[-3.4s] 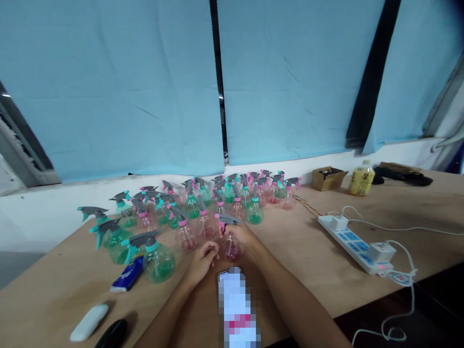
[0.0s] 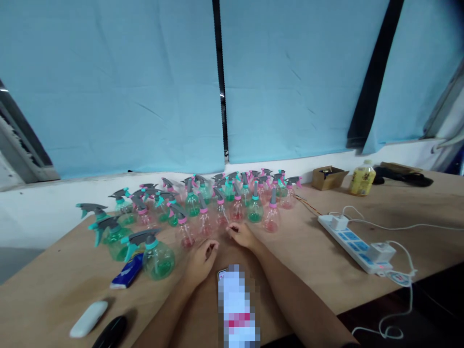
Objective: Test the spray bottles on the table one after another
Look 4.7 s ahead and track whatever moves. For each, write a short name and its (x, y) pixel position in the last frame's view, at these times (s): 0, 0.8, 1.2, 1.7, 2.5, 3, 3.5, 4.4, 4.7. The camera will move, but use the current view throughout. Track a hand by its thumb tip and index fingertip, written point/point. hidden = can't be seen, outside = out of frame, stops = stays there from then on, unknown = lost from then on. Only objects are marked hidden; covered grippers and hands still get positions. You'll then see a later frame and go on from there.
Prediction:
round green spray bottle with grey head: (157, 255) (160, 261) (195, 258) (222, 244) (231, 239) stops
left hand: (217, 246)/(219, 248) (157, 227)/(151, 223) (189, 233)/(185, 225) unknown
right hand: (228, 229)/(228, 235) (230, 226)/(230, 234) (214, 240)/(212, 233) (215, 235)/(214, 224) (228, 223)/(220, 220) (224, 229)/(215, 224) stops

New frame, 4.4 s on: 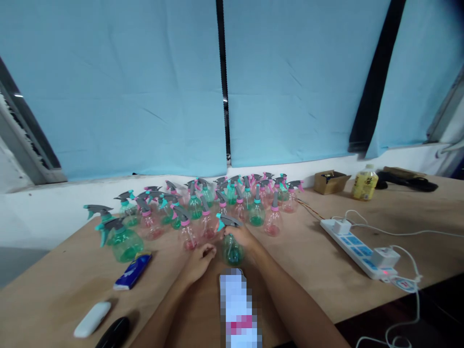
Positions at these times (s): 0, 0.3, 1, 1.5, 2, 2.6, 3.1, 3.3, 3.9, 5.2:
round green spray bottle with grey head: (232, 244) (231, 243) (215, 242) (190, 249) (175, 257) (164, 254) stops
pink spray bottle with grey head: (187, 233) (187, 233) (187, 233) (187, 233) (187, 233) (187, 233) (211, 236) (221, 236) (227, 239) (227, 240)
left hand: (215, 249)/(217, 253) (215, 250)/(218, 253) (212, 249)/(217, 256) (210, 260)/(220, 258) (202, 243)/(211, 250) (186, 238)/(190, 248) (197, 239)/(205, 250) (198, 238)/(205, 249) (211, 240)/(215, 247) (211, 240)/(214, 247)
right hand: (225, 231)/(217, 228) (223, 230)/(219, 228) (220, 233)/(217, 229) (206, 258)/(198, 239) (210, 254)/(203, 258) (183, 224)/(177, 218) (207, 222)/(207, 218) (216, 220)/(219, 211) (219, 228)/(212, 229) (222, 228)/(219, 229)

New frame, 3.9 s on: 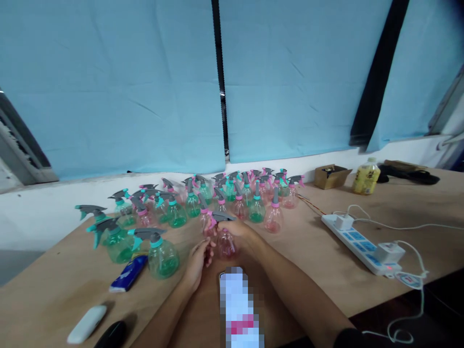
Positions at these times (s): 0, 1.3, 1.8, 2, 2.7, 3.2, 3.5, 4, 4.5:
pink spray bottle with grey head: (226, 239) (225, 240) (224, 240) (224, 240) (223, 238) (208, 236) (189, 237) (180, 234) (180, 234)
pink spray bottle with grey head: (207, 219) (207, 219) (207, 219) (207, 219) (207, 219) (207, 219) (207, 219) (207, 219) (195, 219)
left hand: (210, 239)/(213, 246) (210, 239)/(213, 246) (211, 240)/(214, 248) (211, 240)/(215, 248) (213, 241)/(215, 250) (206, 241)/(209, 250) (206, 241)/(209, 250) (194, 237)/(195, 233) (198, 239)/(192, 231)
right hand: (217, 227)/(211, 228) (220, 227)/(217, 228) (219, 227)/(217, 228) (219, 228)/(217, 228) (218, 225)/(217, 224) (215, 234)/(211, 224) (207, 249)/(198, 230) (203, 233)/(198, 212) (199, 225)/(192, 216)

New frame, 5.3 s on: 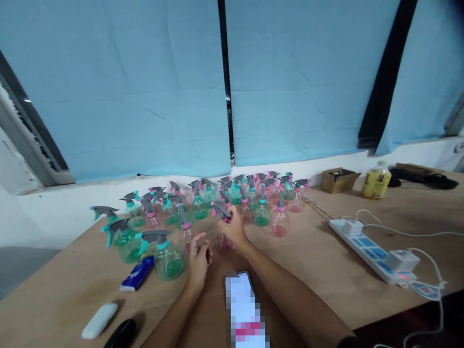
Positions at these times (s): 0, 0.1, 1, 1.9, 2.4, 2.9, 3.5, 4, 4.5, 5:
pink spray bottle with grey head: (225, 231) (226, 233) (230, 239) (230, 240) (230, 240) (227, 233) (217, 227) (211, 225) stops
pink spray bottle with grey head: (227, 203) (227, 203) (227, 203) (227, 203) (227, 203) (227, 203) (227, 203) (227, 203) (220, 215) (228, 225)
left hand: (208, 241)/(205, 235) (209, 242)/(206, 235) (220, 247)/(222, 248) (223, 248)/(225, 254) (223, 247)/(225, 254) (220, 246)/(222, 252) (218, 244)/(219, 239) (218, 245)/(216, 235) (218, 246)/(213, 234) (219, 246)/(218, 239)
right hand: (220, 219)/(225, 217) (220, 219)/(222, 212) (223, 225)/(217, 225) (224, 225)/(217, 224) (224, 225)/(218, 225) (221, 224)/(218, 222) (215, 231)/(220, 216) (225, 218)/(222, 210) (229, 212)/(223, 206) (233, 216)/(237, 216)

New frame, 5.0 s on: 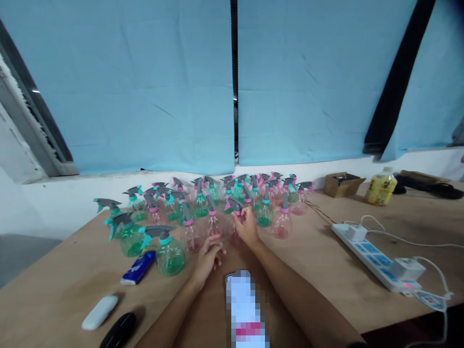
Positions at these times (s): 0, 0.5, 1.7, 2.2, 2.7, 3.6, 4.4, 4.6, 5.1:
pink spray bottle with grey head: (238, 222) (237, 231) hidden (236, 236) (236, 237) (239, 222) (232, 214) (228, 212) (228, 212)
left hand: (221, 244)/(220, 237) (220, 244)/(219, 240) (222, 245)/(223, 245) (222, 245)/(223, 244) (223, 246)/(224, 249) stops
right hand: (235, 215)/(240, 216) (232, 219)/(228, 216) unknown

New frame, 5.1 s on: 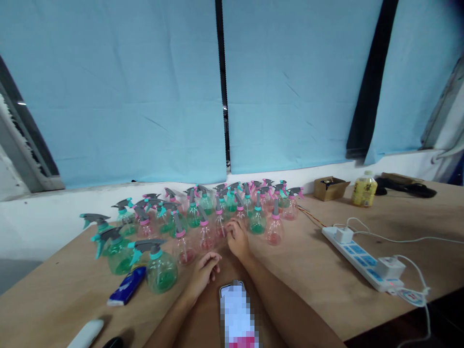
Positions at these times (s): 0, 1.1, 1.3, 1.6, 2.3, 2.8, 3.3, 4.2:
pink spray bottle with grey head: (241, 214) (240, 218) (240, 224) (236, 238) (236, 249) (235, 249) (233, 248) (230, 248)
right hand: (232, 233)/(227, 226) (238, 224)/(236, 217) (236, 221)/(240, 218) (230, 228)/(229, 220) (229, 237)/(226, 238) (229, 237)/(229, 239) (227, 236)/(223, 236) (225, 233)/(223, 234)

